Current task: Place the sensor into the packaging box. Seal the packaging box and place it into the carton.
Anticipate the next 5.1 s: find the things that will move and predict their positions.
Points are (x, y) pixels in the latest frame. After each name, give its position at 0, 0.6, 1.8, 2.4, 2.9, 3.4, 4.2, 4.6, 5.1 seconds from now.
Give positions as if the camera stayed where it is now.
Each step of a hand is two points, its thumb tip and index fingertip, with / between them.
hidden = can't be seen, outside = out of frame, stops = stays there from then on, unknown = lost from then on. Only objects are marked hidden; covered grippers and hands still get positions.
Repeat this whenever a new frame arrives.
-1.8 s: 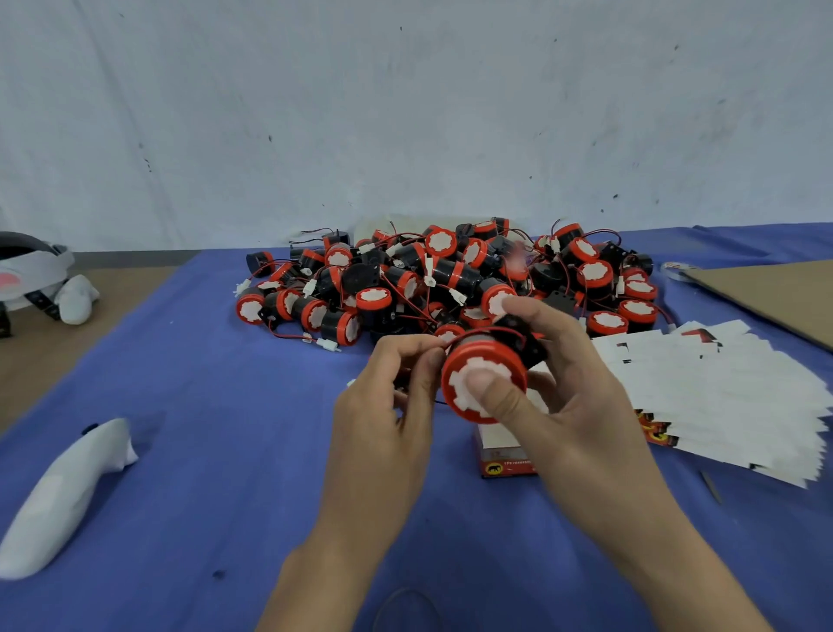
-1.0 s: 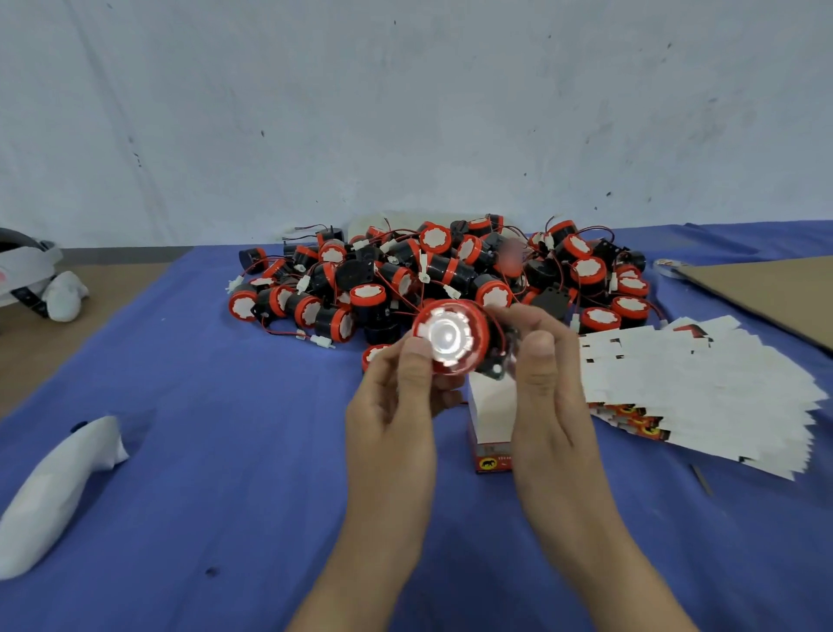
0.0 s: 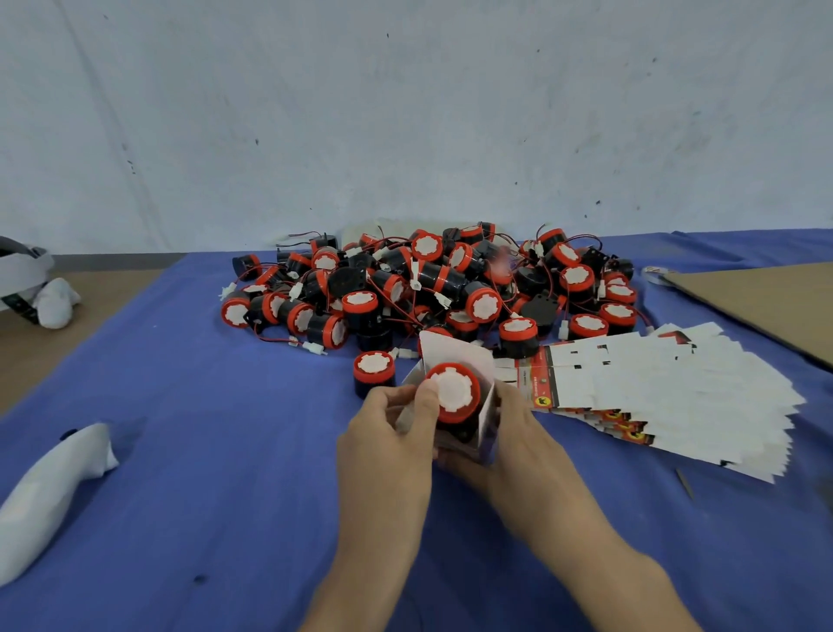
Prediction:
red and black round sensor: (453, 396) (454, 418) (480, 430) (483, 426) (485, 428) (495, 440) (482, 440) (482, 440) hidden
red and white packaging box: (463, 425) (462, 429) (491, 438) (492, 444) (492, 446) (501, 455) (491, 455) stops
left hand: (429, 381)/(426, 390) (436, 400)/(433, 404) (467, 391)/(465, 379) (423, 468)/(447, 430) (430, 464)/(458, 420) (468, 458)/(484, 425) (427, 403)/(455, 392) (454, 412)/(455, 402) (423, 415)/(463, 429)
right hand: (426, 459)/(471, 394) (431, 455)/(464, 385) (482, 403)/(491, 381) (497, 402)/(491, 387) (507, 405)/(490, 389) (512, 421)/(487, 381) (535, 374)/(505, 365) (492, 422)/(483, 382) (508, 429)/(472, 413)

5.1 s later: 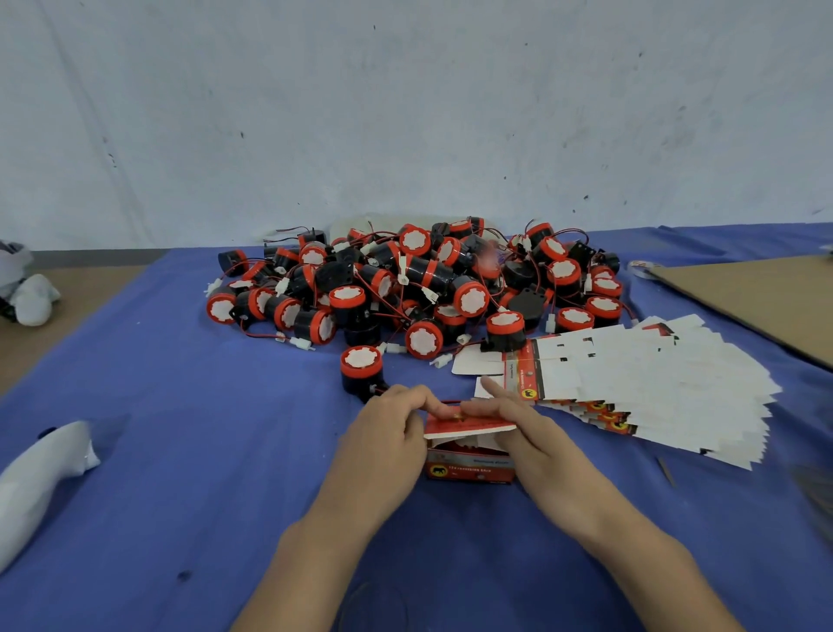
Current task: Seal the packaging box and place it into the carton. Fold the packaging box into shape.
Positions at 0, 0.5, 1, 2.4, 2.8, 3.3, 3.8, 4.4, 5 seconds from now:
red and white packaging box: (470, 447) (470, 448) (470, 463) (471, 463) (470, 463) (473, 463) (474, 463) (456, 398) (823, 493)
left hand: (410, 408)/(449, 422) (467, 470)/(466, 413) (461, 452)/(463, 427) (445, 459)/(453, 449) (430, 466)/(449, 453) (450, 479)/(446, 468) (449, 450)/(451, 444) (413, 356)/(439, 372) (767, 439)/(789, 441)
right hand: (494, 421)/(459, 405) (483, 472)/(463, 413) (490, 448)/(464, 417) (489, 462)/(461, 437) (489, 466)/(460, 444) (490, 483)/(455, 448) (500, 456)/(467, 435) (480, 364)/(458, 385) outside

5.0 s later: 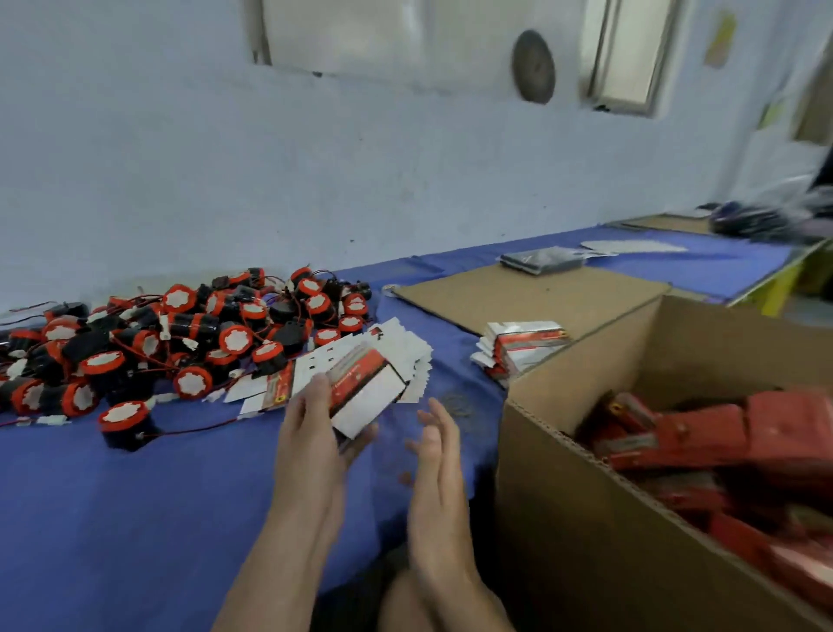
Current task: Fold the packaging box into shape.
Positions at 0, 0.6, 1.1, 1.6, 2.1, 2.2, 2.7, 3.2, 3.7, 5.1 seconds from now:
red and white packaging box: (297, 378) (297, 378) (303, 372) (274, 373) (219, 403) (213, 403) (193, 404) (182, 408) (177, 405) (204, 402)
left hand: (328, 370)/(347, 369) (310, 331)/(340, 328) (242, 419)/(245, 403) (255, 412)/(244, 381) (208, 384)/(205, 358) (210, 391)/(202, 365) (193, 387)/(198, 365) (169, 378)/(191, 360) (144, 379)/(126, 350) (219, 400)/(233, 378)
right hand: (427, 429)/(426, 393) (350, 406)/(353, 371) (307, 397)/(307, 363) (307, 386)/(290, 377) (246, 367)/(267, 330) (235, 369)/(266, 332) (201, 383)/(249, 329) (207, 375)/(208, 343) (181, 391)/(173, 379) (225, 384)/(224, 356)

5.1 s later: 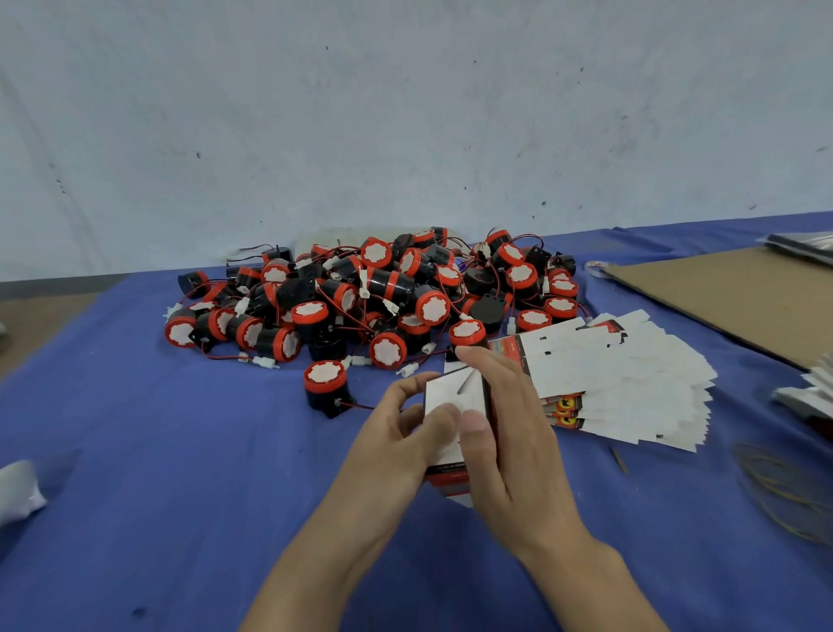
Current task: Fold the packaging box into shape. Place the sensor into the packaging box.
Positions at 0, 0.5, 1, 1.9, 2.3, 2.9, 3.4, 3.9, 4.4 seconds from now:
red and black round sensor: (327, 387) (327, 387) (327, 387) (332, 383) (328, 387) (402, 364) (470, 415) (453, 377) (439, 345)
red and white packaging box: (457, 424) (451, 423) (423, 415) (467, 433) (455, 443) stops
right hand: (475, 395)/(458, 345) (479, 391)/(460, 339) (464, 398)/(438, 378) (483, 445)/(486, 381) (518, 394)/(520, 337) (457, 361)/(459, 295) (480, 361)/(431, 346) unknown

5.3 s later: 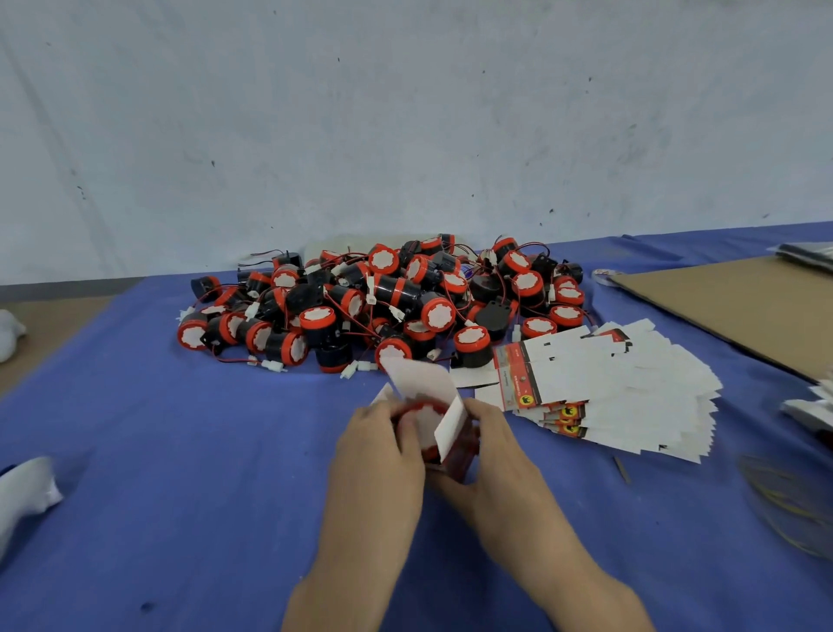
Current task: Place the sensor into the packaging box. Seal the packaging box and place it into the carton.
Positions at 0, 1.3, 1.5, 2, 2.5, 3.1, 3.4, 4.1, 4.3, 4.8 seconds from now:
red and black round sensor: (423, 427) (458, 454) (459, 454) (455, 453) (455, 452) (455, 463) hidden hidden hidden hidden
red and white packaging box: (442, 437) (459, 467) (458, 470) (456, 471) (458, 473) (456, 481) (453, 476) (460, 482) (461, 492) (461, 489)
left hand: (404, 403)/(405, 385) (407, 485)/(434, 433) (403, 479)/(432, 426) (407, 511)/(442, 440) (435, 469)/(455, 416) (411, 427)/(416, 403) (422, 437)/(438, 428) (453, 503)/(458, 446) (447, 476)/(454, 447) (442, 489)/(465, 464)
right hand: (404, 471)/(441, 404) (482, 432)/(485, 386) (483, 429)/(486, 385) (477, 436)/(466, 398) (465, 414)/(467, 403) (493, 431)/(491, 394) (481, 437)/(461, 424) (470, 497)/(458, 452) (479, 469)/(457, 443) (489, 486)/(451, 450)

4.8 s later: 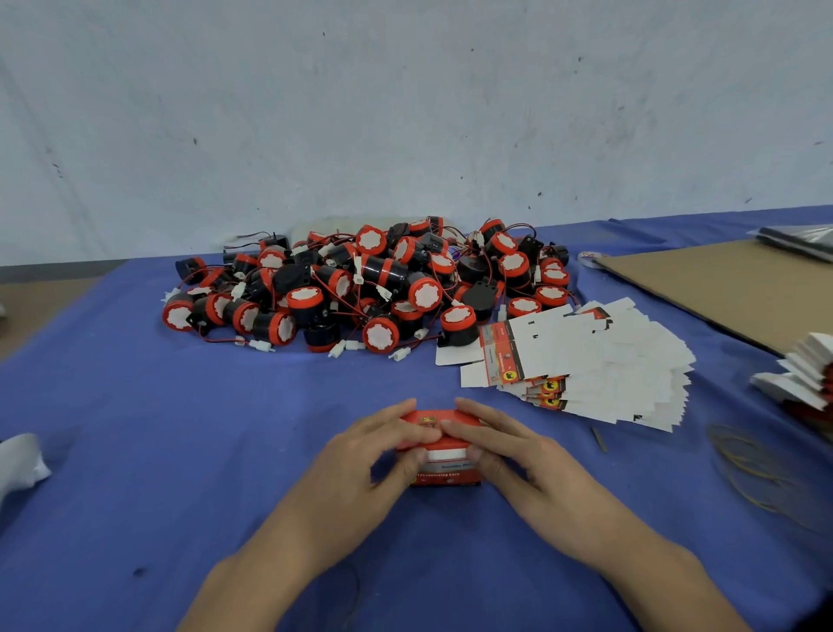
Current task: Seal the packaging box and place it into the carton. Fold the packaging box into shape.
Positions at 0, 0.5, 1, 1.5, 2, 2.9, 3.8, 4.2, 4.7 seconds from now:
red and white packaging box: (442, 451) (440, 448) (439, 410) (643, 430) hidden hidden hidden hidden hidden
red and white packaging box: (528, 345) (528, 345) (528, 345) (528, 345) (528, 345) (527, 345) (419, 348) (372, 384) (370, 389)
left hand: (426, 455)/(448, 432) (425, 470)/(443, 447) (398, 372)/(435, 385) (567, 376)/(614, 381) outside (384, 421)/(377, 437) (425, 309)/(440, 297) (363, 314)/(388, 324) (323, 317)/(375, 334)
right hand: (472, 452)/(436, 420) (467, 465)/(434, 434) (454, 388)/(437, 396) (770, 435)/(691, 406) outside/(832, 462) (491, 398)/(488, 360) (485, 289)/(461, 277) (387, 342)/(387, 321) (417, 374)/(444, 341)

